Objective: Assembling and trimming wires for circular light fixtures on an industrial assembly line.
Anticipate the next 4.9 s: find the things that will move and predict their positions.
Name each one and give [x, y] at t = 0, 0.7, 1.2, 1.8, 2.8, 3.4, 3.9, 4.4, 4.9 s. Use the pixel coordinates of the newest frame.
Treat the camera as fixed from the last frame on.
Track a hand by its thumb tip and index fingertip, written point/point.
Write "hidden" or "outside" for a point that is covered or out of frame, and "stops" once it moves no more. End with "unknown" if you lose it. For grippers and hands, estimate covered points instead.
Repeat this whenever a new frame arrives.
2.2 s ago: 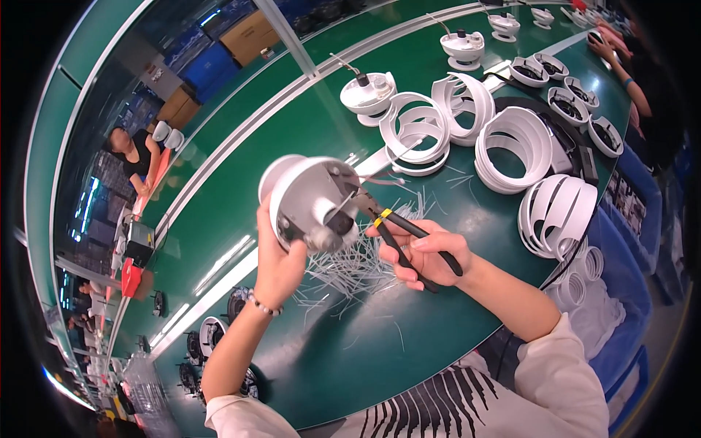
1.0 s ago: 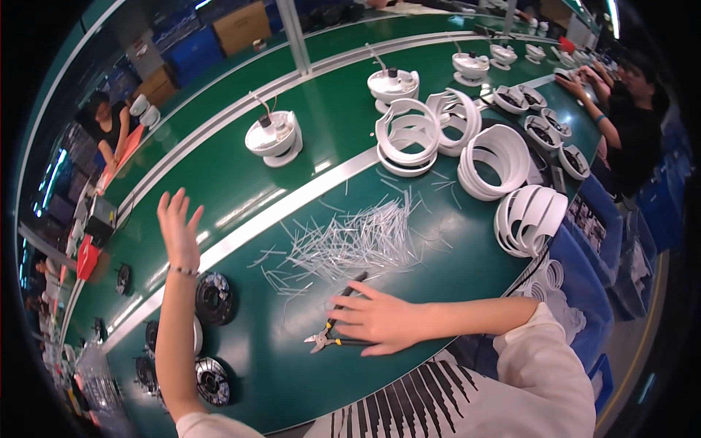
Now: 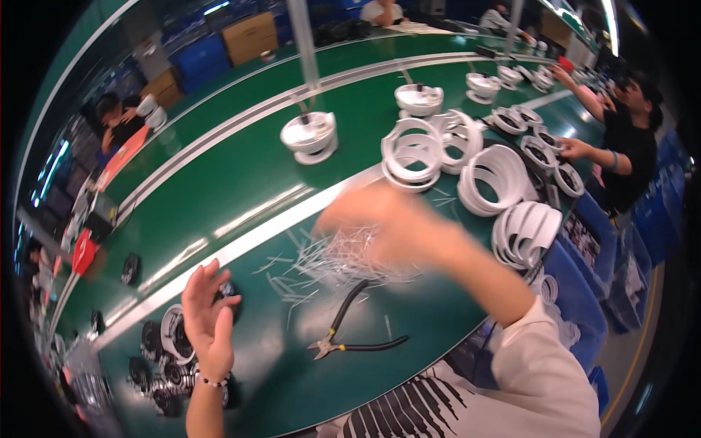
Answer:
white plastic housing ring: [175, 333] [175, 333] [195, 325] [242, 297] [257, 263] [259, 267] [263, 253] [257, 271] [256, 268]
black disc with circuit board: [180, 335] [180, 335] [197, 327] [244, 296] [259, 267] stops
left hand: [226, 309]/[197, 264] [165, 354]/[155, 339] [181, 320]/[175, 302] [222, 261]/[233, 249] [217, 259]/[242, 240] stops
right hand: [342, 253]/[325, 236] [443, 161]/[444, 154] [396, 180]/[382, 154] [275, 327]/[204, 264] [266, 311]/[245, 212] [267, 312]/[249, 221] [266, 291]/[257, 206] [270, 314]/[243, 230] [269, 314]/[245, 228]

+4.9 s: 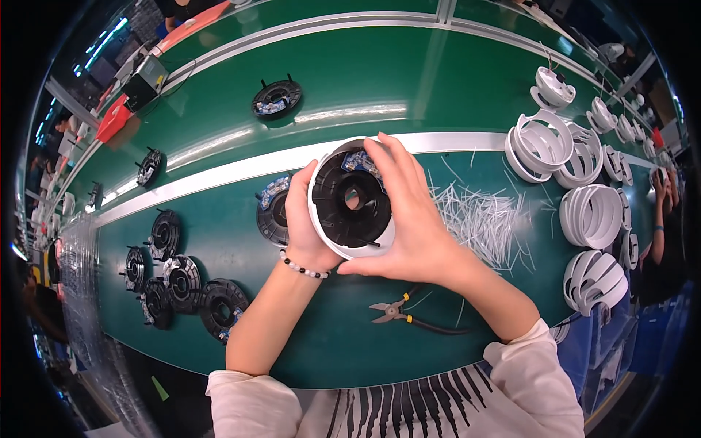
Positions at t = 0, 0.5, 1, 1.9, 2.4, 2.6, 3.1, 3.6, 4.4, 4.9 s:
white plastic housing ring: [354, 199] [356, 201] [343, 201] [336, 225] [337, 215] [343, 219] [388, 238] [412, 214] [491, 292] [496, 282]
black disc with circuit board: [352, 200] [355, 202] [343, 205] [337, 223] [336, 213] [339, 218] [385, 264] [410, 239] [482, 284] [489, 276]
left hand: [308, 166]/[354, 152] [267, 165]/[360, 150] [268, 154]/[357, 144] [293, 224]/[348, 160] [283, 157]/[352, 162] [288, 152]/[356, 157] [377, 248]/[350, 188] [358, 211]/[346, 176] [379, 289]/[364, 286] [401, 267]/[391, 271]
right hand: [351, 266]/[373, 143] [341, 265]/[385, 138] [330, 260]/[382, 131] [310, 270]/[394, 149] [392, 222]/[377, 209] [399, 227]/[390, 213] [421, 254]/[428, 202] [416, 257]/[428, 192] [522, 208]/[475, 198] [473, 204]/[467, 234]

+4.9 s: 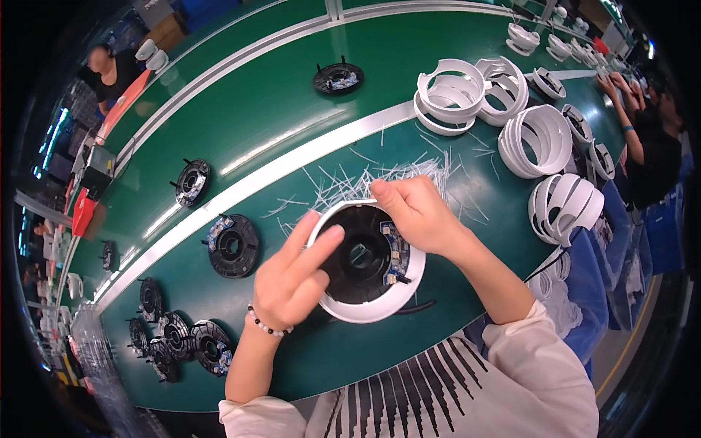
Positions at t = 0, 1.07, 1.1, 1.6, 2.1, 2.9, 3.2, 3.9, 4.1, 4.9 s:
white plastic housing ring: [365, 261] [318, 64] stops
black disc with circuit board: [360, 256] [319, 67] stops
white plastic housing ring: [451, 91] [451, 110] [454, 109] [447, 130] [362, 285] [347, 265] [339, 200] [331, 229] [327, 231] [324, 240]
black disc with circuit board: [338, 79] [338, 79] [338, 79] [371, 69] [269, 165] [276, 176] [328, 204] [332, 227] [329, 228] [329, 236]
left hand: [323, 269]/[310, 275] [355, 69]/[347, 57] [364, 70]/[351, 58] [356, 57]/[348, 51] [247, 187]/[234, 167] [267, 203]/[245, 174] [345, 258]/[328, 193] [283, 201]/[326, 186] [285, 198]/[327, 186] [290, 231]/[333, 197]
right hand: [366, 186]/[385, 215] [451, 158]/[448, 150] [447, 163]/[446, 154] [441, 189]/[444, 178] [386, 329]/[377, 318] [382, 322]/[370, 190] [343, 254]/[382, 141] [345, 283]/[351, 173] [346, 282]/[343, 186] [343, 291]/[339, 176]

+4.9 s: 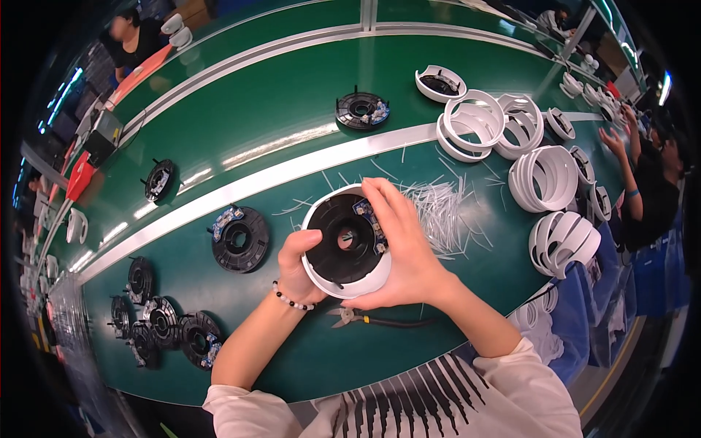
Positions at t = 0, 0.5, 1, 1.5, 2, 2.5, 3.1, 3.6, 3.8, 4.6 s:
white plastic housing ring: [348, 241] [348, 222] [359, 230] [367, 228] [365, 214] [334, 105] [399, 83] stops
black disc with circuit board: [347, 239] [344, 226] [357, 254] [370, 253] [375, 239] [334, 107] [404, 85] stops
white plastic housing ring: [473, 120] [473, 120] [473, 120] [473, 120] [473, 120] [473, 120] [491, 125] [490, 127] [501, 119] [370, 309]
black disc with circuit board: [363, 111] [363, 111] [363, 111] [363, 111] [363, 111] [363, 111] [363, 111] [480, 67] [457, 56] [379, 132]
left hand: [310, 228]/[354, 202] [293, 188]/[351, 194] [290, 193]/[320, 179] [359, 259]/[328, 212] [364, 239]/[335, 203] [329, 130]/[335, 114] [435, 88]/[426, 73] [441, 76]/[437, 61] [419, 62]/[411, 48] [358, 133]/[352, 119]
right hand: [351, 295]/[369, 181] [374, 258]/[364, 227] [384, 258]/[391, 214] [400, 253]/[403, 203] [403, 244]/[405, 192] [470, 158]/[469, 150] [485, 163]/[486, 155] [483, 161]/[487, 147] [492, 154]/[495, 141] [362, 349]/[365, 269]

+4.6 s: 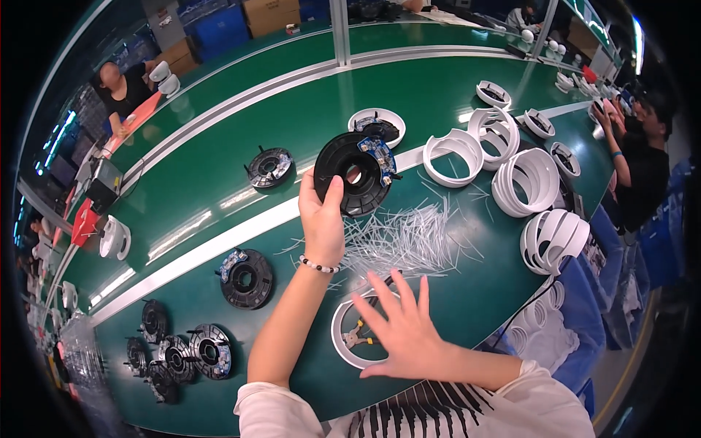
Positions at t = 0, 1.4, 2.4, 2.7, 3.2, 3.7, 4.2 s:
white plastic housing ring: [367, 331] [396, 218] [387, 219] [387, 213] [397, 213] [396, 207] [337, 148]
black disc with circuit board: [354, 173] [380, 225] [379, 228] [379, 225] [393, 242] [394, 237] hidden
left hand: [337, 175]/[332, 162] [348, 198]/[378, 187] [353, 215]/[376, 184] [333, 184]/[381, 186] [340, 197]/[364, 187] [386, 236]/[362, 199] [329, 163]/[325, 142]
right hand: [368, 369]/[359, 296] [385, 278]/[413, 177] [372, 277]/[405, 183] [403, 243]/[404, 223] [412, 244]/[421, 206] [410, 244]/[416, 201] [451, 176]/[455, 151]

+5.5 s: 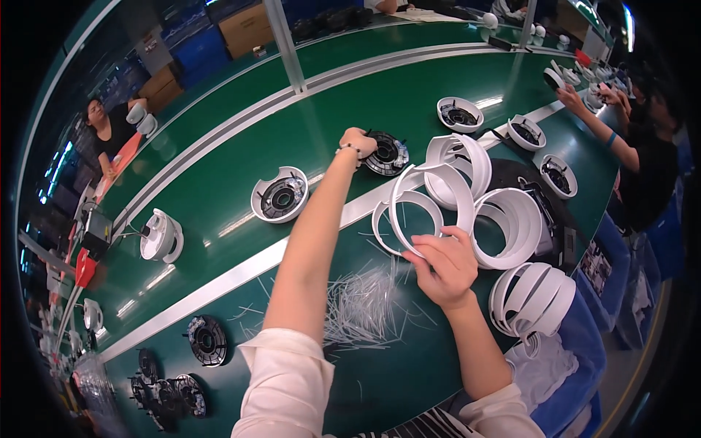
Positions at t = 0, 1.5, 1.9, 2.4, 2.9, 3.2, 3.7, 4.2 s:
white plastic housing ring: [432, 210] [255, 339] [253, 327] [264, 332] [259, 335] [259, 338] [250, 338] [249, 341]
black disc with circuit board: [383, 153] [179, 342] [202, 368] [223, 356] [216, 367] [217, 371] [213, 375] [211, 380]
left hand: [370, 146]/[365, 138] [198, 288]/[210, 275] [201, 299]/[261, 288] [231, 300]/[263, 289] [216, 300]/[260, 287] [207, 314]/[265, 294] [230, 336]/[255, 300] [220, 300]/[253, 303]
right hand: [409, 251]/[420, 248] [268, 384]/[291, 265] [264, 363]/[278, 268] [272, 367]/[290, 280] [270, 375]/[264, 296] [276, 372]/[265, 298] [254, 364]/[281, 299] [291, 350]/[265, 341]

